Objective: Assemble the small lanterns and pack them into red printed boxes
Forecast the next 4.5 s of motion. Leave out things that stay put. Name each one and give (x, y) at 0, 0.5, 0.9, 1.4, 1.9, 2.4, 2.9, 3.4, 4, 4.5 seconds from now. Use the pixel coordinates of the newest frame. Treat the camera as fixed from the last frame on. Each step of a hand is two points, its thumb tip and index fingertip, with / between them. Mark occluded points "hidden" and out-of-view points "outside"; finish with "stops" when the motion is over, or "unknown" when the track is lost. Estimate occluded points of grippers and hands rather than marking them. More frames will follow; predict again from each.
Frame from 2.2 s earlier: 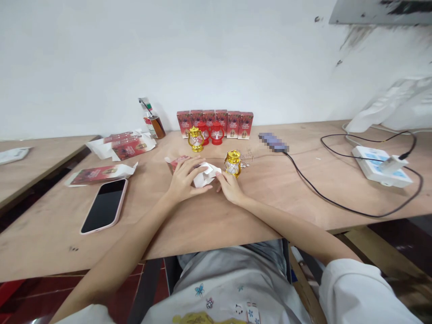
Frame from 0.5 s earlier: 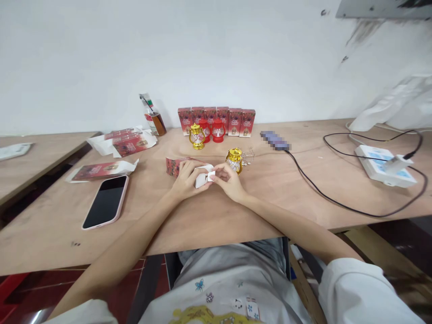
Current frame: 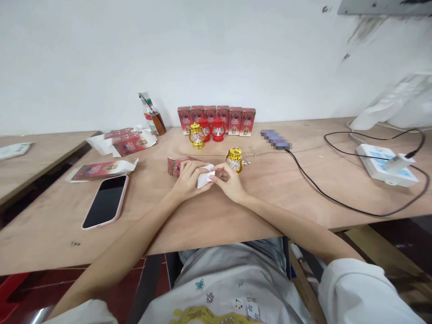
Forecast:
red printed box: (192, 171) (194, 171) (197, 171) (193, 168) (195, 162) (201, 159) (203, 171) (204, 166) stops
small gold lantern: (234, 160) (234, 160) (234, 160) (234, 160) (233, 161) (240, 149) (197, 142) (206, 135) (197, 152) (200, 159)
left hand: (212, 181)/(209, 172) (214, 185)/(211, 174) (215, 195)/(212, 176) (196, 162)/(179, 145) (206, 173)/(194, 157) (204, 173)/(205, 160) (209, 174)/(207, 161) (211, 172)/(199, 162) (207, 170)/(192, 154) (209, 172)/(191, 148)
right hand: (209, 178)/(213, 172) (207, 179)/(213, 167) (208, 185)/(205, 167) (201, 194)/(194, 189) (224, 166)/(224, 153) (231, 150)/(248, 126) (207, 126)/(210, 112) (213, 130)/(227, 110) (196, 153)/(196, 151) (214, 142)/(203, 141)

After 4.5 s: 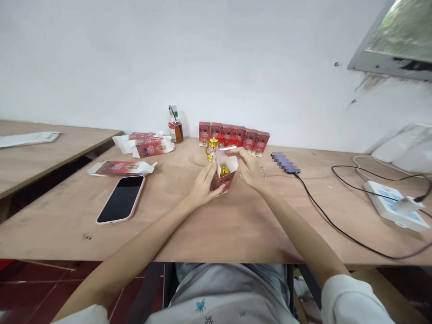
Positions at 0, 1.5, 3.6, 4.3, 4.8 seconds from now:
red printed box: (222, 178) (220, 179) (193, 140) (198, 135) (198, 135)
left hand: (225, 185)/(216, 161) (221, 184)/(209, 161) (199, 152)/(186, 147) (200, 151)/(186, 146) unknown
right hand: (236, 158)/(226, 156) (227, 168)/(221, 168) (217, 199)/(212, 189) (218, 196)/(217, 184) (247, 180)/(259, 167)

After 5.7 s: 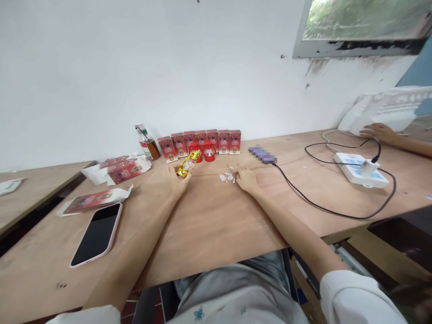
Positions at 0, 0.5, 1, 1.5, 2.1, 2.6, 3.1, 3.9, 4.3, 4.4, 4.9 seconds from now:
small gold lantern: (188, 164) (181, 170) (195, 174) (200, 177) (201, 177) stops
left hand: (188, 172)/(181, 167) (188, 171)/(178, 165) (198, 176)/(194, 165) (202, 180)/(200, 168) (202, 181)/(201, 168) stops
right hand: (240, 175)/(234, 173) (230, 178)/(231, 175) (235, 173)/(235, 169) (236, 173)/(235, 177) (233, 173)/(232, 178) (229, 176)/(229, 178) (227, 182)/(228, 181) stops

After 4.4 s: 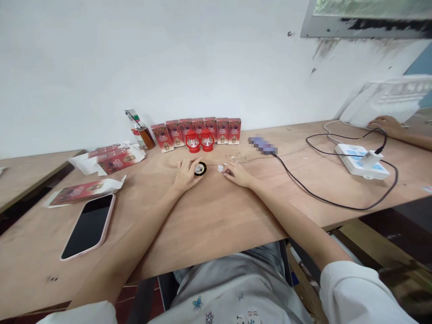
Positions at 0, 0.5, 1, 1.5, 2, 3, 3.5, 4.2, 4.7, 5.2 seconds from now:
small gold lantern: (200, 168) (201, 168) (203, 171) (205, 173) (211, 175) stops
left hand: (201, 173)/(201, 158) (203, 173)/(201, 159) (207, 175)/(204, 164) (209, 176)/(206, 166) (214, 177)/(212, 168) stops
right hand: (225, 174)/(224, 174) (224, 174)/(224, 174) (223, 175)/(225, 175) (215, 178)/(217, 181) (214, 178)/(212, 182) (221, 171)/(217, 172) (229, 175)/(226, 172) (222, 172)/(219, 172) (213, 177)/(210, 179) (214, 177)/(214, 181)

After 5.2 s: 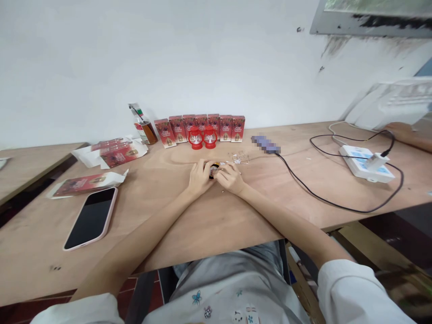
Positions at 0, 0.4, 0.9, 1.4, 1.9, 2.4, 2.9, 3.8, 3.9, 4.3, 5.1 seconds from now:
right hand: (216, 174)/(216, 178) (222, 178)/(221, 177) (229, 197)/(229, 194) (220, 173)/(220, 178) (224, 168)/(223, 169) (235, 175)/(235, 176) (229, 182)/(229, 183) (217, 174)/(218, 177) (218, 174)/(218, 177) (216, 173)/(221, 166) (219, 171)/(225, 166)

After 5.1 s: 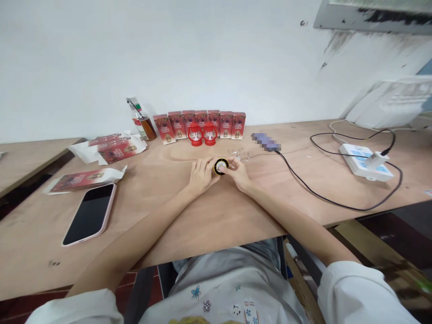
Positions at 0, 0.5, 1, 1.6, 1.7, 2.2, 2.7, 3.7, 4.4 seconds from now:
small gold lantern: (221, 167) (217, 166) (211, 163) (213, 163) (213, 163) (216, 164) (217, 166) stops
small white battery cover: hidden hidden (224, 163) (225, 165) (225, 165) (231, 157) (225, 163) (221, 167) (222, 167)
left hand: (219, 173)/(216, 159) (220, 172)/(211, 162) (215, 169)/(205, 154) (218, 170)/(209, 159) (217, 170)/(209, 159) (216, 172)/(211, 160) (218, 174)/(213, 162) stops
right hand: (219, 168)/(225, 163) (228, 160)/(225, 162) (228, 164)/(226, 164) (225, 172)/(223, 168) (226, 170)/(222, 169) (234, 158)/(234, 155) (227, 164)/(226, 160) (223, 165)/(223, 166) (224, 165)/(224, 166)

